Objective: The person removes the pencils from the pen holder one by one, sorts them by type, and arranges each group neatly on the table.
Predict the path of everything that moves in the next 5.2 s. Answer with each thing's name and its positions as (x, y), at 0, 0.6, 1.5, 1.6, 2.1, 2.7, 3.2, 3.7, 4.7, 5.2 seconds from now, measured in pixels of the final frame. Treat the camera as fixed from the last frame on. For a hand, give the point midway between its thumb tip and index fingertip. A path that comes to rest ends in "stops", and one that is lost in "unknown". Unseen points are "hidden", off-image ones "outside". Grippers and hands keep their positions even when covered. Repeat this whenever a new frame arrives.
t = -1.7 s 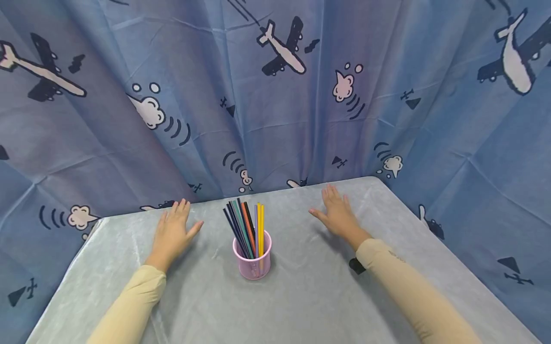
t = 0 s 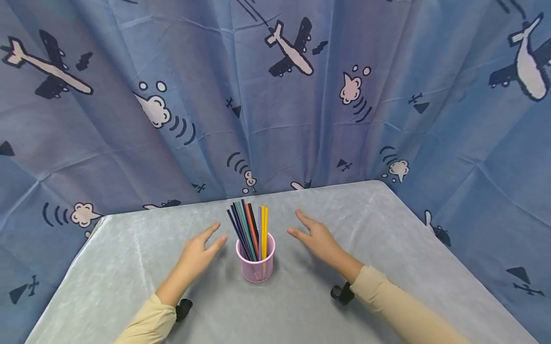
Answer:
yellow pencil with blue eraser: (265, 241) (265, 241) (265, 241) (265, 241) (265, 241) (265, 241) (266, 240) (266, 239) (278, 213) (284, 209)
left hand: (232, 228) (242, 232) (247, 238) stops
right hand: (301, 219) (293, 224) (282, 228) (281, 227) (281, 222) (277, 218) (274, 219) (275, 216) (290, 190) (297, 184)

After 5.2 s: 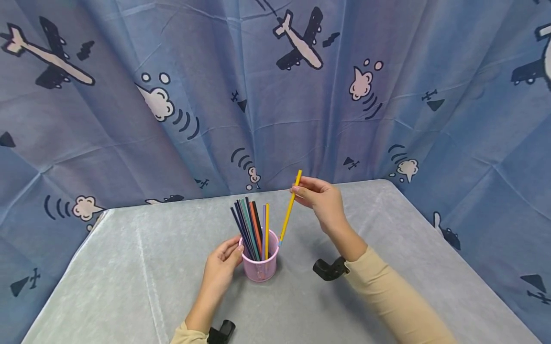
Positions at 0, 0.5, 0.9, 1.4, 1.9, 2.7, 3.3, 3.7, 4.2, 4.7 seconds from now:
yellow pencil with blue eraser: (290, 208) (293, 219) (295, 228) (292, 235) (294, 244) (292, 250) (292, 254) stops
right hand: (304, 183) (303, 192) (303, 200) (300, 209) (300, 219) (297, 225) (297, 230) stops

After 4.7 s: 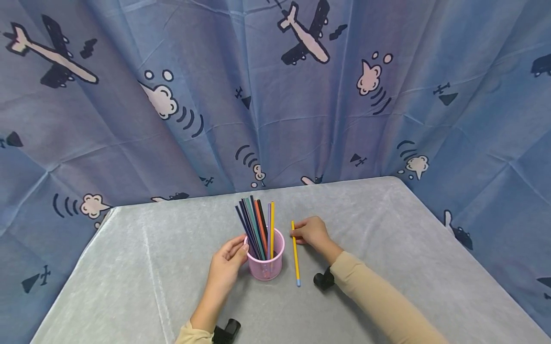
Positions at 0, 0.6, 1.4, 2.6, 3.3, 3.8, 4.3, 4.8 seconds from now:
right hand: (301, 231) (303, 228) (298, 219) (284, 215) stops

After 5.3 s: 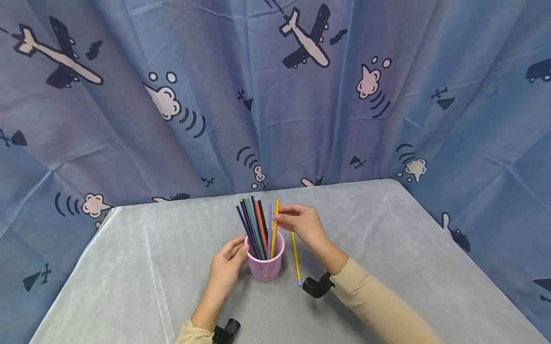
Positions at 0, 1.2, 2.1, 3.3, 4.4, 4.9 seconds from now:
yellow pencil with blue eraser: (275, 235) (279, 227) (281, 218) (302, 217) (307, 235) (306, 241)
right hand: (285, 212) (291, 204) (294, 195) (313, 193) (313, 210) (311, 215)

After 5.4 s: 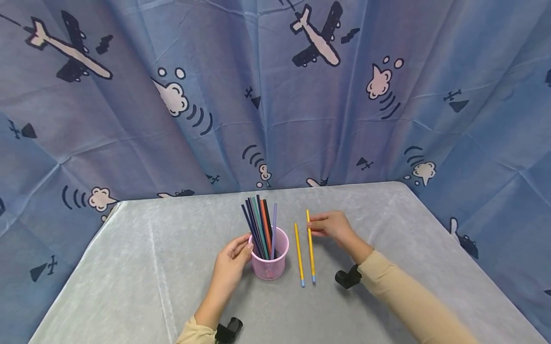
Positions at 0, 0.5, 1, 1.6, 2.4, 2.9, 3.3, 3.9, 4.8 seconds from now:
right hand: (317, 222) (316, 225) (314, 230) (314, 232) (311, 221) (299, 213) (292, 211) (285, 211) (283, 210)

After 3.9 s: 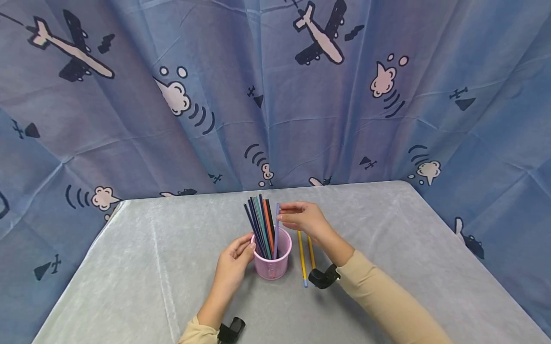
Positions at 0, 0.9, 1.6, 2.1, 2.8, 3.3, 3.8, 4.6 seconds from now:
lavender pencil with pink eraser: (276, 237) (276, 237) (278, 234) (281, 224) (293, 214) (304, 220) (315, 228) (322, 236)
right hand: (288, 210) (286, 210) (287, 205) (292, 193) (308, 183) (316, 187) (325, 195) (328, 204)

